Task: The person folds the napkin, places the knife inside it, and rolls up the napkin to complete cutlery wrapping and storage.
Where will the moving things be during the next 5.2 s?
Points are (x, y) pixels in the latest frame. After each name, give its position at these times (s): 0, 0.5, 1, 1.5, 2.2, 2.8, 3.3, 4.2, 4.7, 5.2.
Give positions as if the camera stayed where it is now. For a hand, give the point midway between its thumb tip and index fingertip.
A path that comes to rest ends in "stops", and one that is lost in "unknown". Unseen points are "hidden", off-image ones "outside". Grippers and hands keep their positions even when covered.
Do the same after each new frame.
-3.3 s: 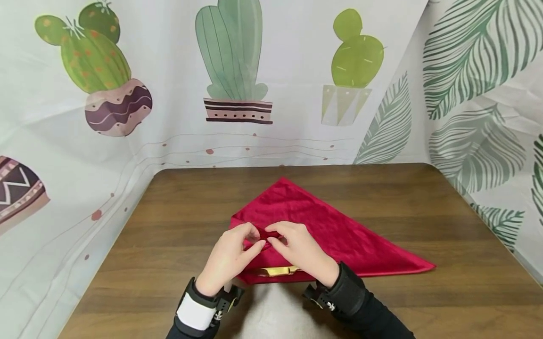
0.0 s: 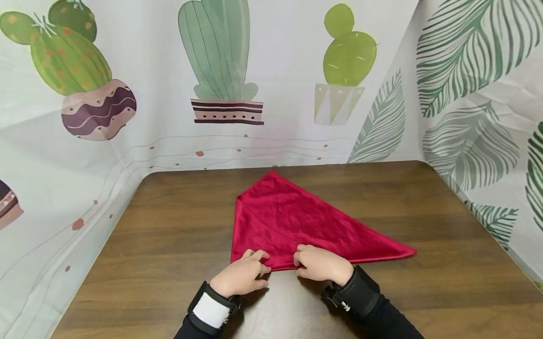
left hand: (265, 280) (263, 277) (240, 259) (238, 245) (236, 232) (263, 268) (270, 279) stops
right hand: (295, 272) (304, 267) (290, 273) (292, 274) (294, 273) (293, 271) (297, 267) (393, 238) (404, 254) (404, 244)

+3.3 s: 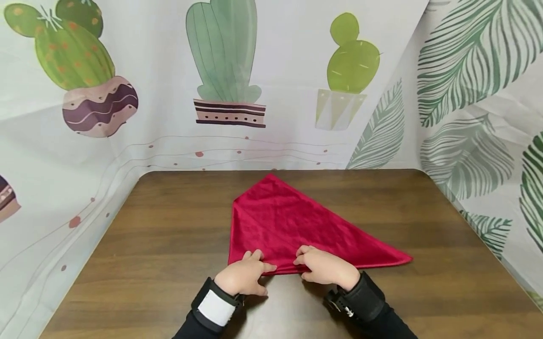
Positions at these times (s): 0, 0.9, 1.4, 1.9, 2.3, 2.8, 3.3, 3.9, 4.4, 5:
red satin napkin: (295, 229) (295, 230) (296, 230) (296, 231) (291, 230) (279, 224) (276, 224) (274, 230) stops
left hand: (268, 282) (269, 280) (270, 279) (270, 279) (266, 268) (280, 239) (284, 241) (254, 254) (228, 270) (221, 269)
right hand: (295, 271) (390, 244) (401, 260) (402, 250) (374, 218) (310, 225) (289, 244) (300, 249) (313, 260) (314, 264)

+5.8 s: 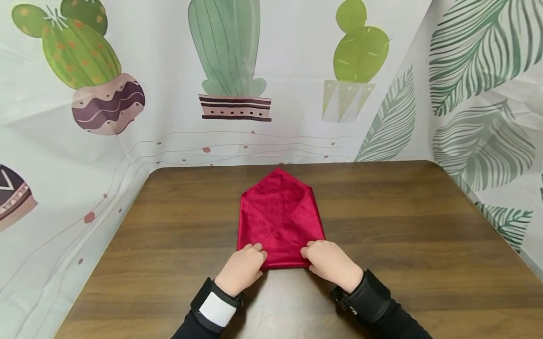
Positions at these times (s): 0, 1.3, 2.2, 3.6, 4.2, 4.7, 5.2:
red satin napkin: (280, 223) (280, 221) (280, 218) (279, 215) (280, 213) stops
left hand: (256, 265) (267, 263) (244, 255) (247, 246) (247, 249) (247, 242) (246, 237)
right hand: (307, 263) (298, 259) (306, 253) (307, 239) (310, 243) (308, 236) (307, 232)

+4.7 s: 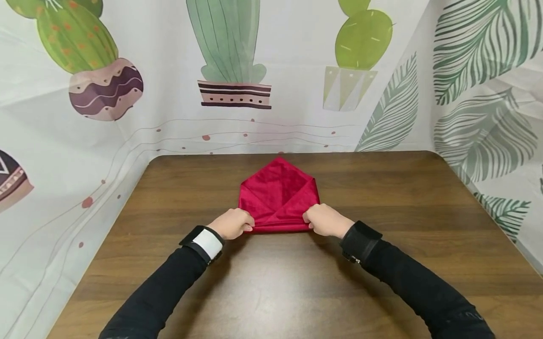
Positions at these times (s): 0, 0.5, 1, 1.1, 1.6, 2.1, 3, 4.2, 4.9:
left hand: (246, 230) (245, 225) (246, 224) (249, 223) (264, 226) (266, 224) (266, 221) (271, 216) (271, 217)
right hand: (306, 225) (305, 221) (297, 224) (295, 224) (295, 222) (291, 221) (288, 216) stops

